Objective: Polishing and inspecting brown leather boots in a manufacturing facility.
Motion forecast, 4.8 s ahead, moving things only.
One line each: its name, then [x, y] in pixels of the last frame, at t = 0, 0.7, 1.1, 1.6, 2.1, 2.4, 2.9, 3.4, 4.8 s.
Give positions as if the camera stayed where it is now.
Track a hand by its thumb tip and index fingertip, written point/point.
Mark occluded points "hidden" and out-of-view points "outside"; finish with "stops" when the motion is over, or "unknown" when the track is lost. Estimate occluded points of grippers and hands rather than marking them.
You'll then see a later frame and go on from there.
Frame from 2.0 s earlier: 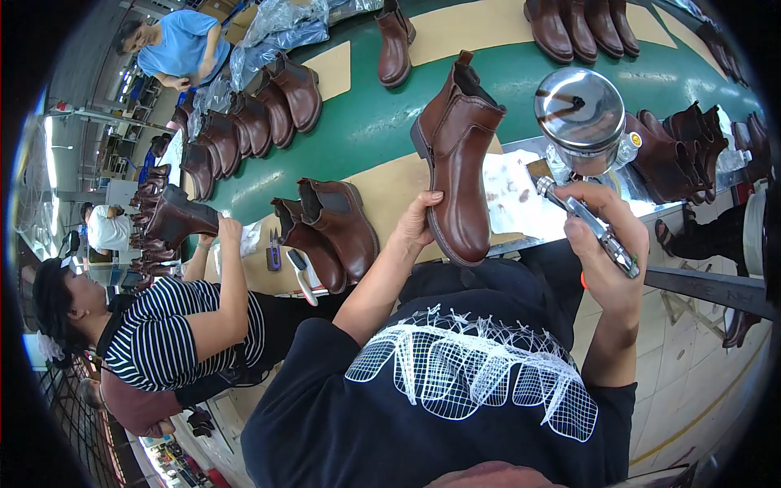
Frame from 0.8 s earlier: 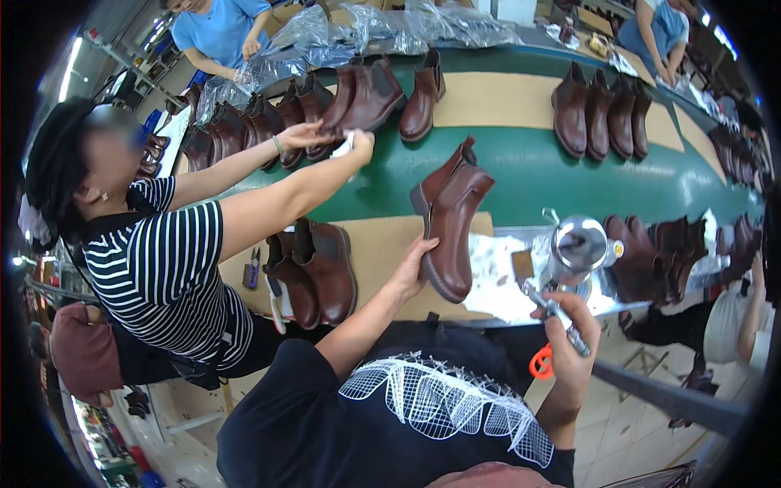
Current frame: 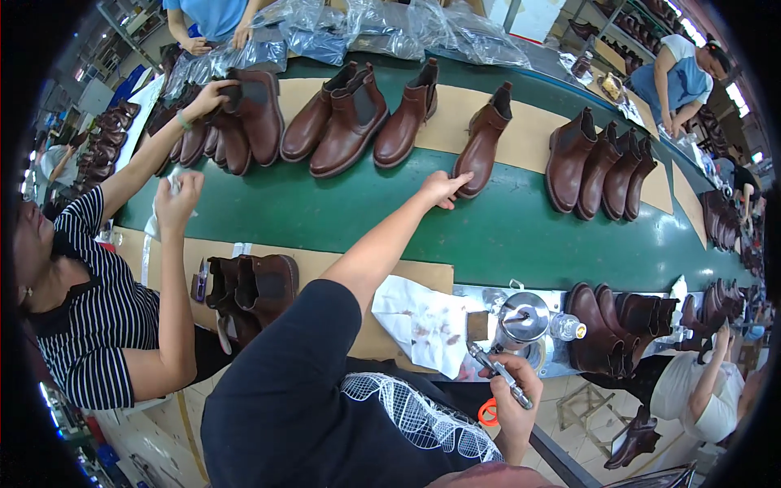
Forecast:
brown leather ankle boot: [406, 118] [424, 111] [429, 119] [423, 254] [415, 287] [415, 285] [413, 278] [402, 272] [395, 258]
metal spray gun with cup: [510, 342] [491, 346] [496, 381] [529, 444] [540, 474] [534, 459] [464, 452] [456, 440] [473, 435]
left hand: [472, 178]/[453, 188] [410, 128]/[416, 135] [394, 170]/[413, 162] [390, 313]/[398, 279] [393, 370]/[369, 312] [393, 368]/[369, 311] [399, 367]/[370, 310] [392, 362]/[368, 314] [392, 349]/[354, 294]
right hand: [496, 379]/[494, 362] [477, 384]/[475, 365] [479, 414]/[477, 395] [493, 469]/[505, 440] outside/[510, 465] [489, 479]/[505, 455] [422, 483]/[444, 462] [425, 470]/[442, 452] [429, 465]/[448, 444]

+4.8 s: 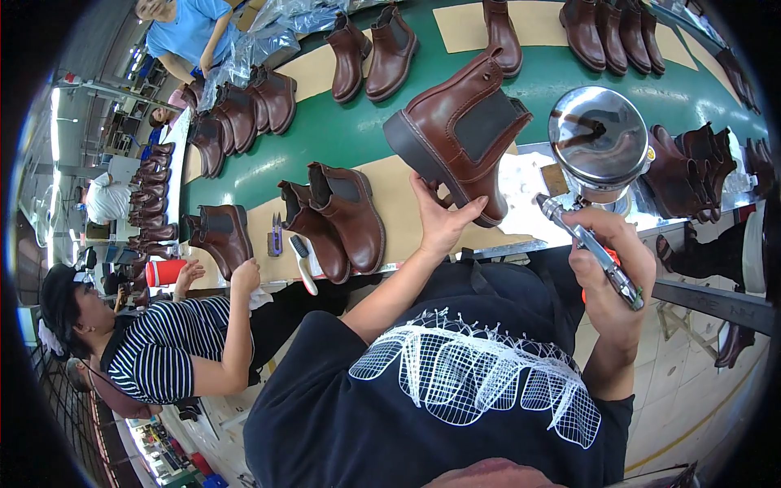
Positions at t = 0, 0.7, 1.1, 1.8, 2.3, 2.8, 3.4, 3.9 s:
brown leather ankle boot: [461, 137] [461, 137] [466, 142] [472, 151] [471, 172] [463, 178] [460, 173] [470, 176]
metal spray gun with cup: [593, 193] [558, 208] [584, 203] [608, 210] [627, 205] [617, 208] [566, 226] [634, 188]
left hand: [484, 200]/[432, 162] [484, 195]/[433, 158] [476, 193]/[454, 159] [458, 196]/[454, 171] [426, 177]/[460, 170] [434, 178]/[469, 175] [434, 180]/[477, 183] [429, 191]/[460, 182]
right hand: [563, 258]/[574, 224] [539, 279]/[549, 240] [570, 266]/[577, 230] [584, 263]/[590, 236] [602, 256]/[607, 226] [588, 267]/[598, 233] [555, 281]/[562, 253] [603, 243]/[612, 213]

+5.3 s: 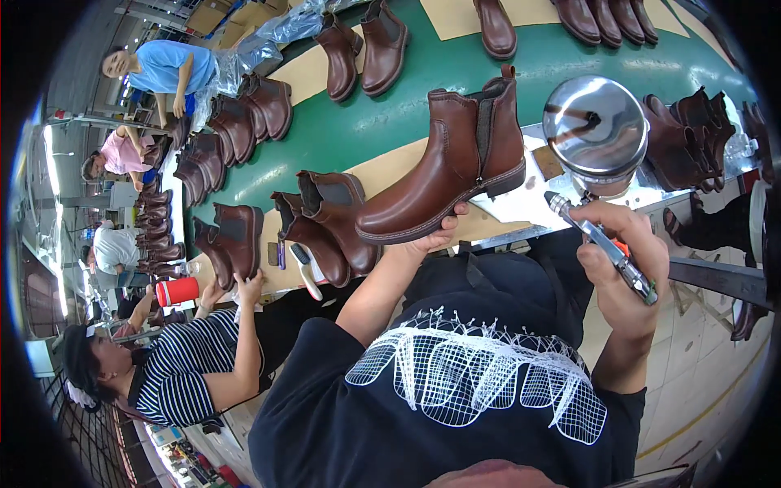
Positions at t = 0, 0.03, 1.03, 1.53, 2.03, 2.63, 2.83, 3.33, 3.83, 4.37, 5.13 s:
brown leather ankle boot: [451, 165] [451, 165] [449, 163] [452, 172] [453, 190] [450, 85] [454, 15] [451, 22] stops
brown leather ankle boot: [383, 49] [383, 49] [383, 49] [383, 49] [383, 49] [383, 49] [383, 49] [383, 49] [393, 36] [376, 35] [436, 145]
metal spray gun with cup: [594, 185] [592, 188] [586, 188] [604, 174] [631, 161] [629, 131] [601, 109] [560, 100] [548, 114] [560, 172] [568, 240]
left hand: [422, 178]/[463, 178] [421, 177]/[462, 177] [425, 179]/[464, 180] [422, 188]/[461, 187] [420, 192]/[463, 198] [426, 98]/[459, 87] [437, 42]/[461, 45] [390, 93]/[400, 102] [384, 58]/[396, 62] [359, 105]/[388, 84] [415, 142]/[470, 130]
right hand: [574, 253]/[584, 217] [572, 255]/[581, 219] [565, 249]/[574, 221] [576, 239]/[585, 209] [600, 212]/[600, 188] [625, 210]/[610, 195] [612, 194]/[600, 181] [581, 186]/[568, 174] [570, 197]/[558, 182] [570, 231]/[558, 210] [562, 274]/[561, 250]

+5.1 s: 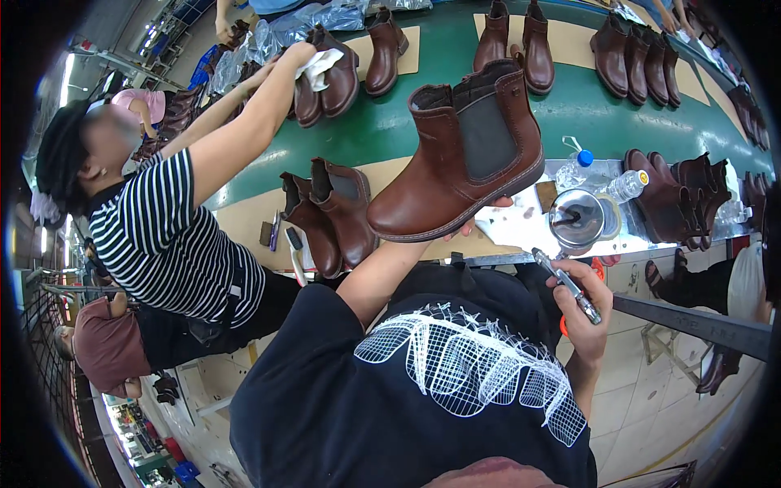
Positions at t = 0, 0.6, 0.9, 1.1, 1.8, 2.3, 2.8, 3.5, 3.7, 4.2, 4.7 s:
brown leather ankle boot: [464, 152] [456, 167] [454, 175] [463, 189] [464, 216] [468, 219] [476, 214] [472, 216] stops
metal spray gun with cup: [574, 249] [566, 245] [623, 211] [643, 204] [619, 215] stops
small brown rubbing block: [545, 195] [545, 195] [545, 195] [545, 195] [545, 195] [545, 195] [548, 195] [528, 213] [510, 217] [502, 230] [506, 225]
left hand: [444, 145]/[493, 148] [449, 163]/[488, 165] [439, 163]/[489, 172] [427, 181]/[489, 187] [424, 211]/[460, 222] [425, 198]/[464, 220] [471, 156]/[465, 130] [484, 190]/[479, 188] [486, 187]/[482, 192] stops
right hand: [555, 290]/[557, 268] [557, 285]/[554, 263] [606, 243]/[606, 225] [624, 224]/[625, 211] [603, 236]/[625, 230] [607, 266]/[623, 268] [545, 205]/[564, 189] [522, 220]/[532, 206] [505, 221]/[514, 208] [500, 235]/[505, 226] [505, 233]/[509, 222]

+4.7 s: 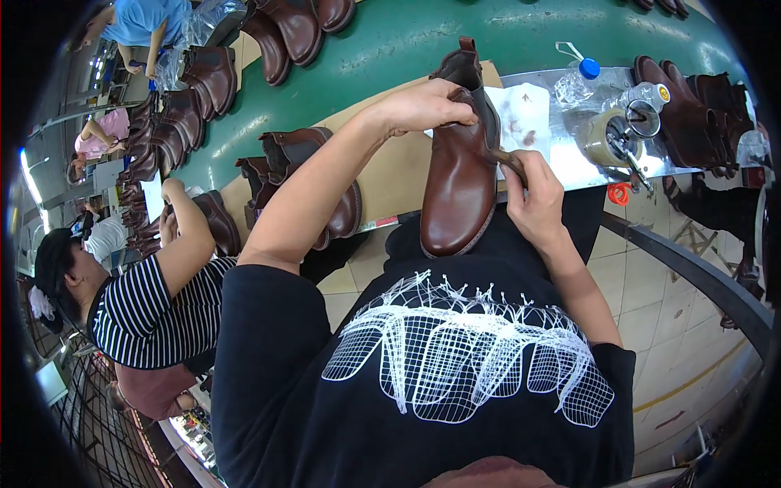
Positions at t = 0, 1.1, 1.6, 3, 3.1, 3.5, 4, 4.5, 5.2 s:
brown leather ankle boot: [460, 159] [462, 159] [463, 158] [464, 159] [466, 159] [467, 153] [465, 152] [470, 148] [446, 83]
metal spray gun with cup: [635, 137] [635, 137] [635, 137] [635, 137] [635, 137] [635, 137] [635, 137] [636, 137] [708, 194]
small brown rubbing block: [506, 161] [498, 156] [489, 160] [504, 146] [501, 153] [548, 154] [541, 124] stops
left hand: [478, 123]/[474, 122] [472, 122]/[470, 124] [477, 125]/[478, 124] [507, 98]/[486, 117] [511, 100]/[482, 116] [517, 63]/[493, 85] [405, 126]/[437, 133] [437, 149]/[485, 153] [459, 154]/[415, 97]
right hand: [507, 170]/[509, 157] [502, 164]/[503, 151] [501, 164]/[501, 156] [500, 155]/[508, 145] [502, 163]/[509, 152] [539, 156]/[551, 133] [616, 201]/[619, 192] [630, 177]/[637, 169] [675, 211]/[673, 205]

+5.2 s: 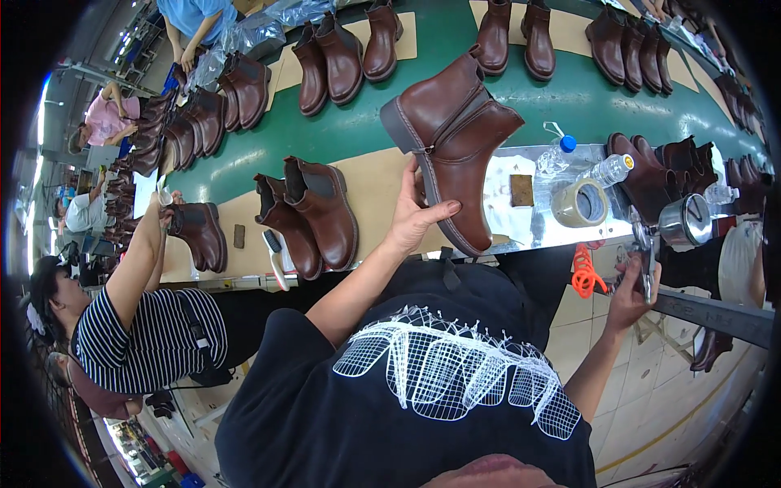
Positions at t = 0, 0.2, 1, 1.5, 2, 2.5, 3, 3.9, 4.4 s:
brown leather ankle boot: [453, 146] [446, 139] [449, 146] [370, 109] [187, 125] [213, 135] [211, 132] [284, 117] [372, 122]
metal spray gun with cup: [664, 238] [675, 250] [629, 164] [620, 193] [600, 170] [598, 169] [590, 173] [585, 203] [628, 227]
left hand: [456, 206]/[424, 154] [459, 204]/[411, 150] [460, 215]/[425, 171] [398, 171]/[370, 135] [233, 124]/[200, 127] [240, 128]/[229, 138] [263, 138]/[224, 145] [338, 156]/[292, 136] [411, 183]/[372, 144]
right hand: [636, 258]/[634, 255] [647, 275]/[647, 257] [615, 224]/[612, 182] [613, 234]/[610, 191] [599, 207]/[595, 172] [593, 206]/[591, 173] [587, 209]/[585, 179] [586, 242]/[578, 207] [616, 271]/[616, 231]

